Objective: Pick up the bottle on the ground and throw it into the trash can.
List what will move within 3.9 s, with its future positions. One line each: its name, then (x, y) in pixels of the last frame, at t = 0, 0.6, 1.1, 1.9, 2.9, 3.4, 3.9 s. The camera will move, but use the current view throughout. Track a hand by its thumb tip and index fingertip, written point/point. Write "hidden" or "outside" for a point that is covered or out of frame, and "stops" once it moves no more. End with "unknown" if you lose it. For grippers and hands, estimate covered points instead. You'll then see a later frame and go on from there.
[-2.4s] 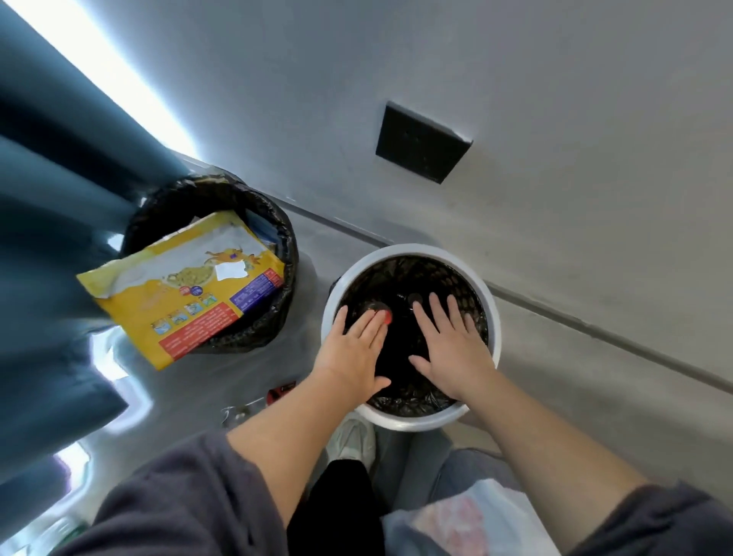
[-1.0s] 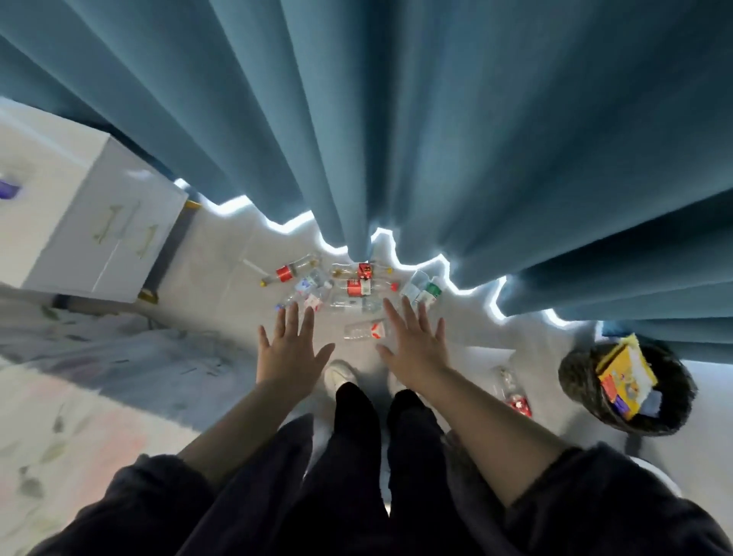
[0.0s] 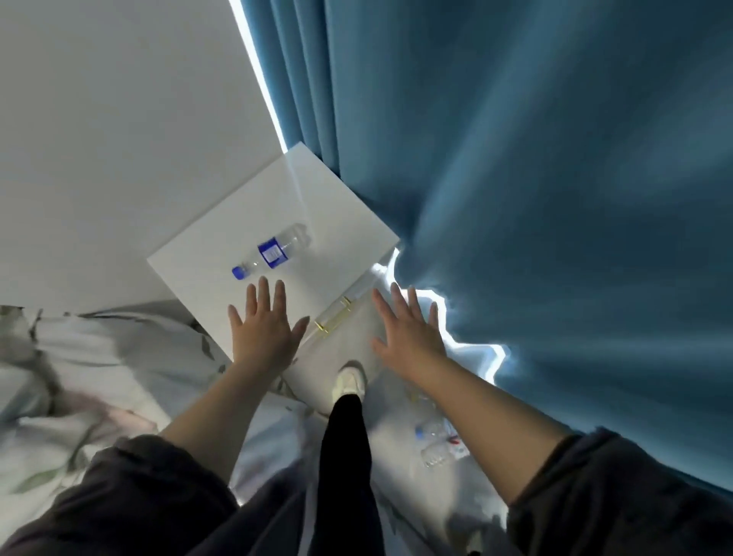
clear bottle with dark blue label and cap: (273, 252) (274, 251) (388, 335) (395, 363) (460, 402) outside outside
red-label bottle with yellow cap and carry loop: (438, 391) (438, 391) (438, 391) (444, 392) (514, 470) outside outside
left hand: (305, 313)/(276, 277) (279, 262)/(266, 239) (391, 350)/(385, 320) (396, 373)/(394, 353) (474, 420)/(453, 394) outside outside
right hand: (370, 333)/(377, 285) (331, 291)/(336, 255) (428, 367)/(442, 338) (433, 382)/(457, 385) (506, 462)/(523, 446) outside outside

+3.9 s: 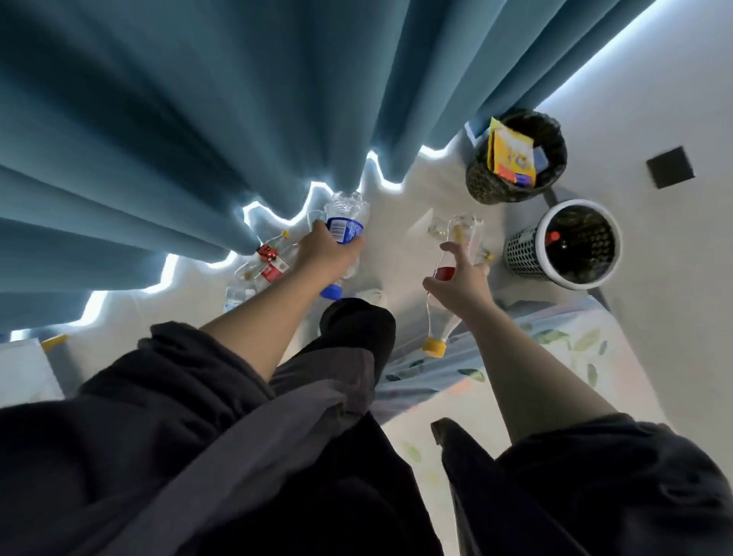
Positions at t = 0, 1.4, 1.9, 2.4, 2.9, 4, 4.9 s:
clear bottle with dark blue label and cap: (342, 235) (612, 200) (589, 236) (588, 230) (587, 223) stops
red-label bottle with yellow cap and carry loop: (448, 281) (608, 264) (564, 278) (546, 270) (543, 264) stops
left hand: (360, 232)/(332, 233) (592, 223)/(571, 198) (566, 251)/(561, 237) (539, 249)/(546, 242) (538, 256)/(537, 255) (545, 248)/(549, 237) (491, 229)/(476, 213)
right hand: (428, 280)/(441, 245) (613, 251)/(614, 240) (576, 256)/(577, 251) (557, 261)/(566, 250) (554, 273)/(540, 255) (567, 265)/(567, 254) (515, 241)/(511, 218)

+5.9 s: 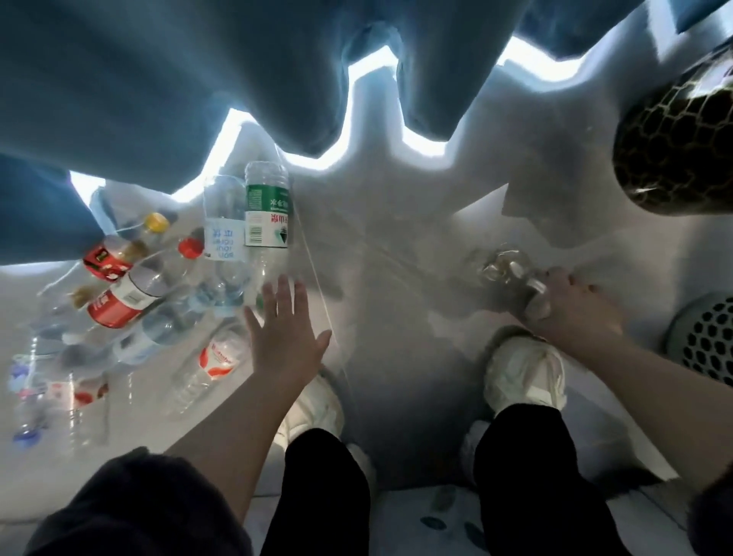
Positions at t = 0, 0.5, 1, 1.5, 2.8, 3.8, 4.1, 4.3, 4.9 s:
contoured cola bottle with red label and yellow cap: (530, 289) (417, 257) (454, 262) outside outside outside stops
water bottle with green and white label: (267, 227) (263, 218) (312, 279) outside outside outside outside outside outside
left hand: (330, 321)/(295, 274) (294, 262)/(244, 217) (338, 317)/(291, 288) outside outside outside outside outside outside
right hand: (531, 306)/(553, 284) (415, 287)/(434, 247) (441, 291)/(473, 237) outside outside outside outside outside outside

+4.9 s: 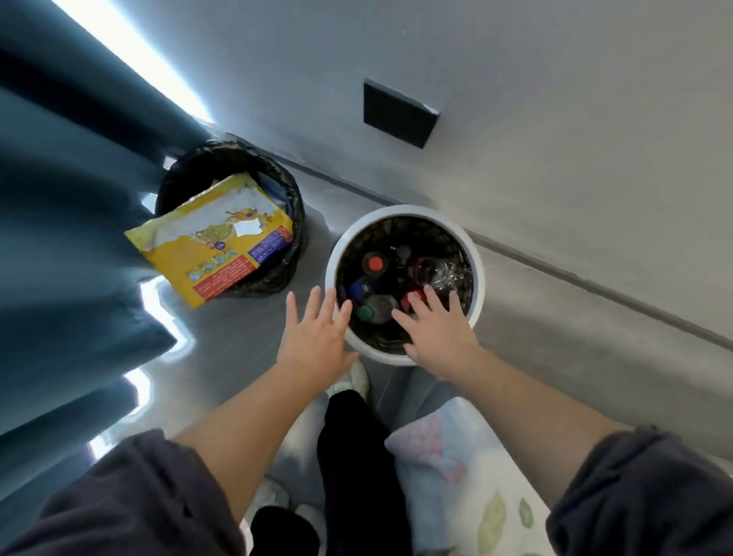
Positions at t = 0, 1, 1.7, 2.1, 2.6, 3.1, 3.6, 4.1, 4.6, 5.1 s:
ribbed clear bottle with white cap and red-white label: (197, 531) (197, 531) (197, 531) (203, 539) outside outside outside hidden hidden hidden
left hand: (361, 345)/(349, 292) outside outside outside outside outside outside unknown
right hand: (403, 340)/(393, 304) outside outside outside/(181, 554) outside outside outside unknown

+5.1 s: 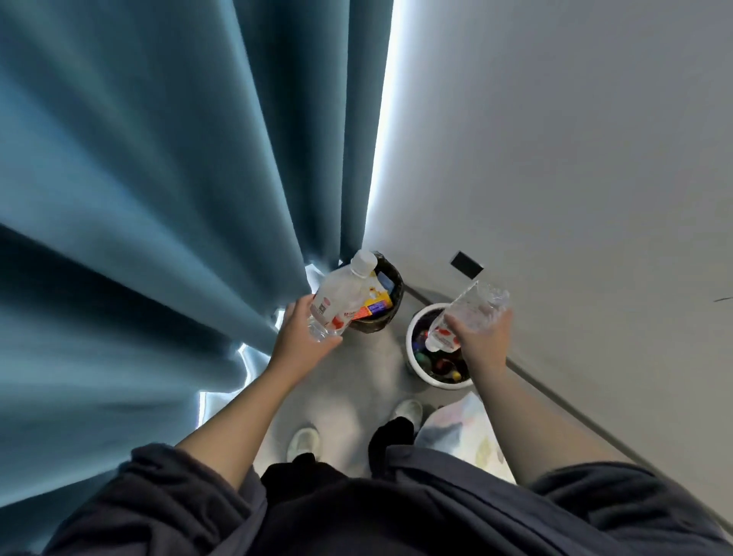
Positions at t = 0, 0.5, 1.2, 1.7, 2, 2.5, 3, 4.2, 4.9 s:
ribbed clear bottle with white cap and red-white label: (466, 318) (493, 315) (442, 343) (439, 350) (438, 346) (437, 341) stops
ribbed clear bottle with white cap and red-white label: (340, 299) (410, 290) (410, 317) (413, 319) (455, 323) (470, 340) (458, 336) (448, 349) (449, 356)
left hand: (341, 337)/(322, 302) (414, 315)/(402, 285) (410, 334)/(409, 310) (411, 335)/(411, 310) (451, 340)/(451, 320) (433, 361)/(445, 351) (427, 342)/(435, 330) stops
right hand: (447, 315)/(487, 302) (475, 317)/(498, 306) (436, 355)/(448, 333) (443, 353)/(444, 335) (456, 329)/(455, 312) (464, 335)/(473, 331) (453, 331)/(470, 331) (442, 345)/(453, 350) (446, 349)/(469, 342)

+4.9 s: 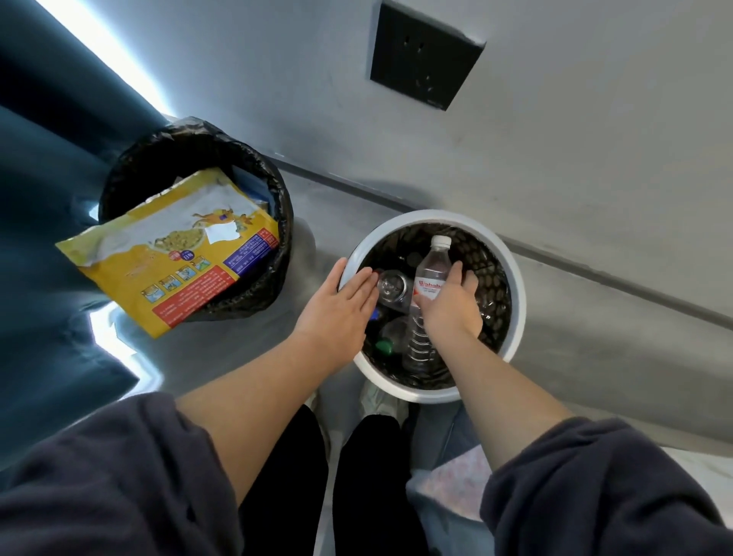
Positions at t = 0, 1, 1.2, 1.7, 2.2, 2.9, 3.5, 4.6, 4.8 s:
ribbed clear bottle with white cap and red-white label: (428, 300) (425, 334) stops
left hand: (373, 323)/(382, 277) outside outside outside outside outside outside unknown
right hand: (419, 295)/(461, 262) outside/(57, 531) outside outside outside outside outside unknown

